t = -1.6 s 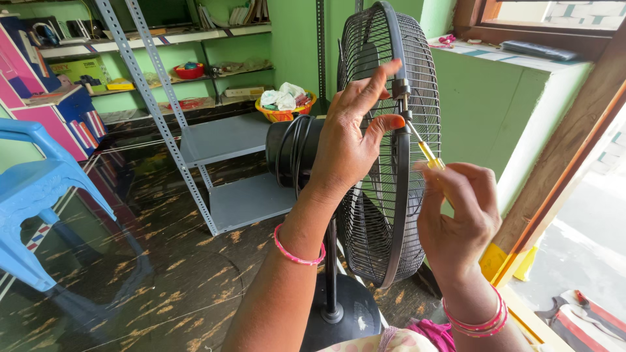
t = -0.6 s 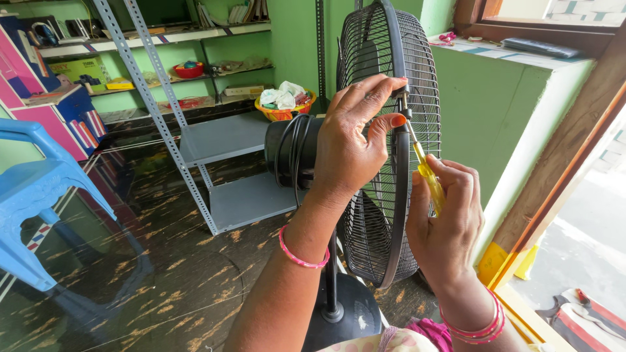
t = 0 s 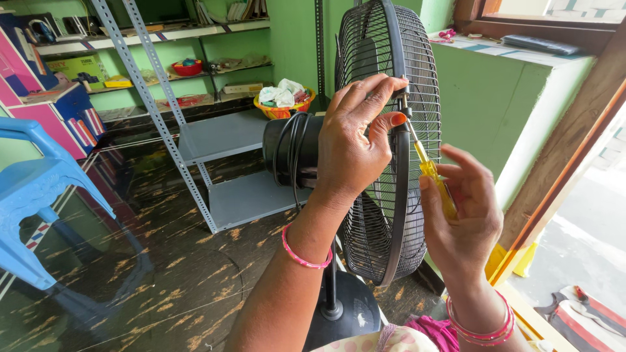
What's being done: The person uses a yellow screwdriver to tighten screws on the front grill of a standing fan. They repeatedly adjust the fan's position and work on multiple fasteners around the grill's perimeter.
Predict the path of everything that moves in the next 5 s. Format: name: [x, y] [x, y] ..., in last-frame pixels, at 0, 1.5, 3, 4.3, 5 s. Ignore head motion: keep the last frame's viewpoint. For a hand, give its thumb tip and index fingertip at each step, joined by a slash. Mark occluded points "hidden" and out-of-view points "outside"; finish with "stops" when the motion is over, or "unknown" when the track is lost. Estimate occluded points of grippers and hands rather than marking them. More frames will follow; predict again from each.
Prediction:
right hand: [426, 184]/[447, 158] [423, 169]/[434, 156] [424, 169]/[431, 153] [438, 169]/[442, 151] [417, 164]/[435, 140]

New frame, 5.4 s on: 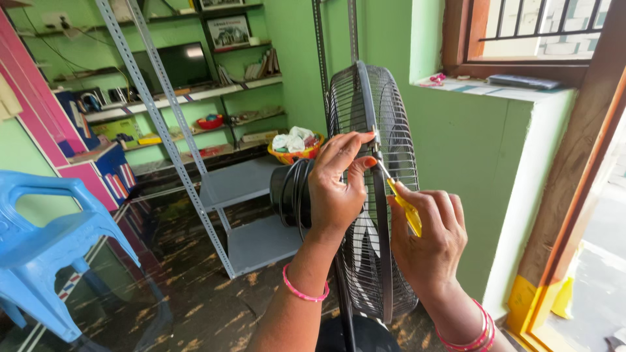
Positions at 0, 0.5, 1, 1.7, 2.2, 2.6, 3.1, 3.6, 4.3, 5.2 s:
yellow screwdriver: [401, 200] [404, 196] [415, 194] [429, 210] [456, 139] [425, 122] [421, 105] [416, 106] stops
left hand: [367, 155]/[370, 132] [371, 149]/[375, 127] [373, 151]/[376, 128] [374, 151]/[377, 129] [370, 149]/[371, 123] [369, 155]/[333, 114] [371, 156]/[334, 115] [370, 159]/[333, 119] [372, 157]/[335, 118] [371, 158]/[341, 121]
right hand: [395, 198]/[402, 186] [411, 210]/[406, 181] [417, 208]/[426, 196] [429, 219]/[455, 216] [420, 130]/[416, 119] [377, 130]/[363, 126] [383, 136]/[376, 131] [376, 131]/[373, 130] [373, 138]/[373, 133] [378, 137]/[371, 131]

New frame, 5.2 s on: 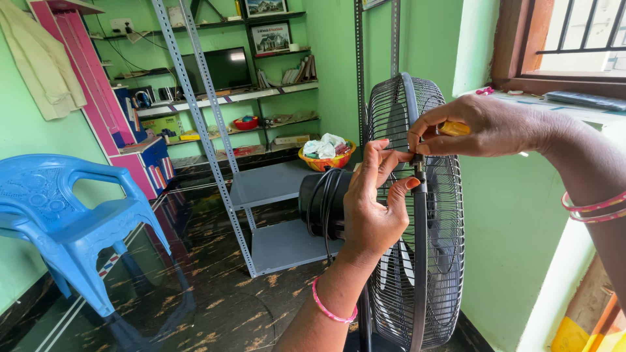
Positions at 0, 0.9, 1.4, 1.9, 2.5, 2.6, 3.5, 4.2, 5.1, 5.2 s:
yellow screwdriver: [460, 129] [453, 128] [457, 128] [485, 150] [483, 143] [485, 145] [478, 160] [468, 172] [466, 174] [476, 175]
left hand: [407, 176]/[379, 137] [406, 175]/[374, 136] [404, 176]/[371, 135] [407, 175]/[374, 135] [406, 174]/[374, 133] [406, 174]/[375, 134] [411, 175]/[386, 136] [411, 177]/[403, 147] [415, 175]/[411, 150] [415, 174]/[412, 149]
right hand: [416, 155]/[409, 148] [409, 154]/[409, 147] [415, 153]/[406, 145] [421, 129]/[414, 142] [442, 151]/[421, 147] [444, 152]/[420, 148] [431, 186]/[430, 146] [426, 183]/[429, 148] stops

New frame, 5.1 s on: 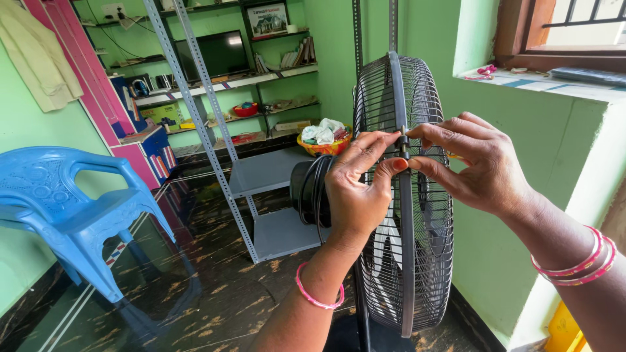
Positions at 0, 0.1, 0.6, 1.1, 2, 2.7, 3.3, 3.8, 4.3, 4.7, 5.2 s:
yellow screwdriver: [456, 156] [465, 157] [457, 125] [453, 102] [459, 108] [448, 107] [468, 133] [468, 128] [440, 97] [447, 99] [456, 100]
left hand: [403, 158]/[399, 133] [403, 157]/[399, 132] [402, 155]/[398, 133] [404, 153]/[398, 134] [405, 153]/[397, 118] [402, 153]/[391, 119] [399, 152]/[393, 124] [399, 153]/[392, 123] [398, 154]/[388, 123] [400, 155]/[388, 123] [401, 155]/[390, 129]
right hand: [410, 166]/[414, 133] [413, 165]/[415, 131] [416, 130]/[403, 122] [415, 115]/[406, 116] [416, 119]/[405, 115] [405, 130]/[404, 111] [441, 138]/[415, 121] [429, 124]/[408, 100] [405, 130]/[396, 124] [402, 127]/[399, 120] [416, 131]/[409, 119]

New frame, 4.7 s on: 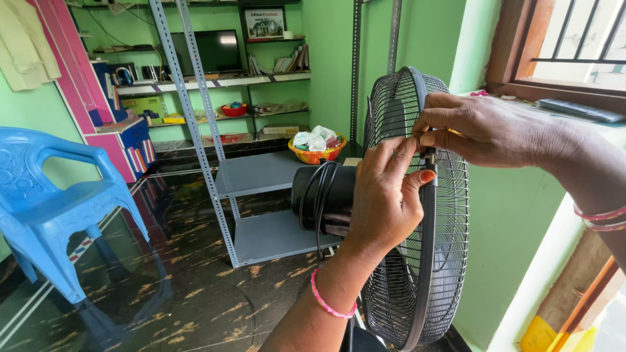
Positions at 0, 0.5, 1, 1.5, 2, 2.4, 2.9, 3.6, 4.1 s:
right hand: [424, 141]/[419, 133] [436, 145]/[427, 133] [440, 145]/[423, 134] [431, 143]/[423, 134] [439, 147]/[429, 137] [443, 139]/[427, 130] [434, 148]/[422, 135] [441, 144]/[429, 135] [446, 143]/[427, 134]

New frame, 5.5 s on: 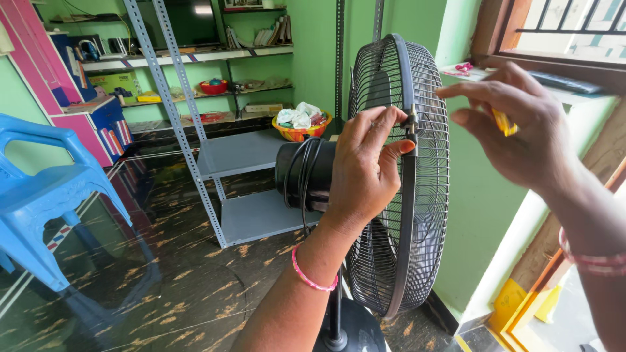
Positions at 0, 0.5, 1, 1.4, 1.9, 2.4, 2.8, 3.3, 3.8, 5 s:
yellow screwdriver: [504, 121] [525, 216] [493, 260] [419, 291] [363, 206] [404, 188] [392, 182] [395, 185] [402, 179] [387, 164]
left hand: [405, 137]/[402, 107] [408, 144]/[398, 108] [384, 268]/[370, 239] [404, 296]/[421, 282] [363, 221]/[362, 194] [405, 202]/[395, 183] [394, 192]/[385, 177] [398, 195]/[389, 182] [407, 189]/[396, 179] [389, 154]/[396, 164]
right hand: [453, 116]/[447, 92] [505, 219]/[520, 199] [487, 280]/[527, 285] outside [412, 292]/[439, 259] [381, 307]/[419, 266] [382, 301]/[420, 260] [383, 304]/[421, 264] [387, 303]/[423, 265] [410, 288]/[405, 273]

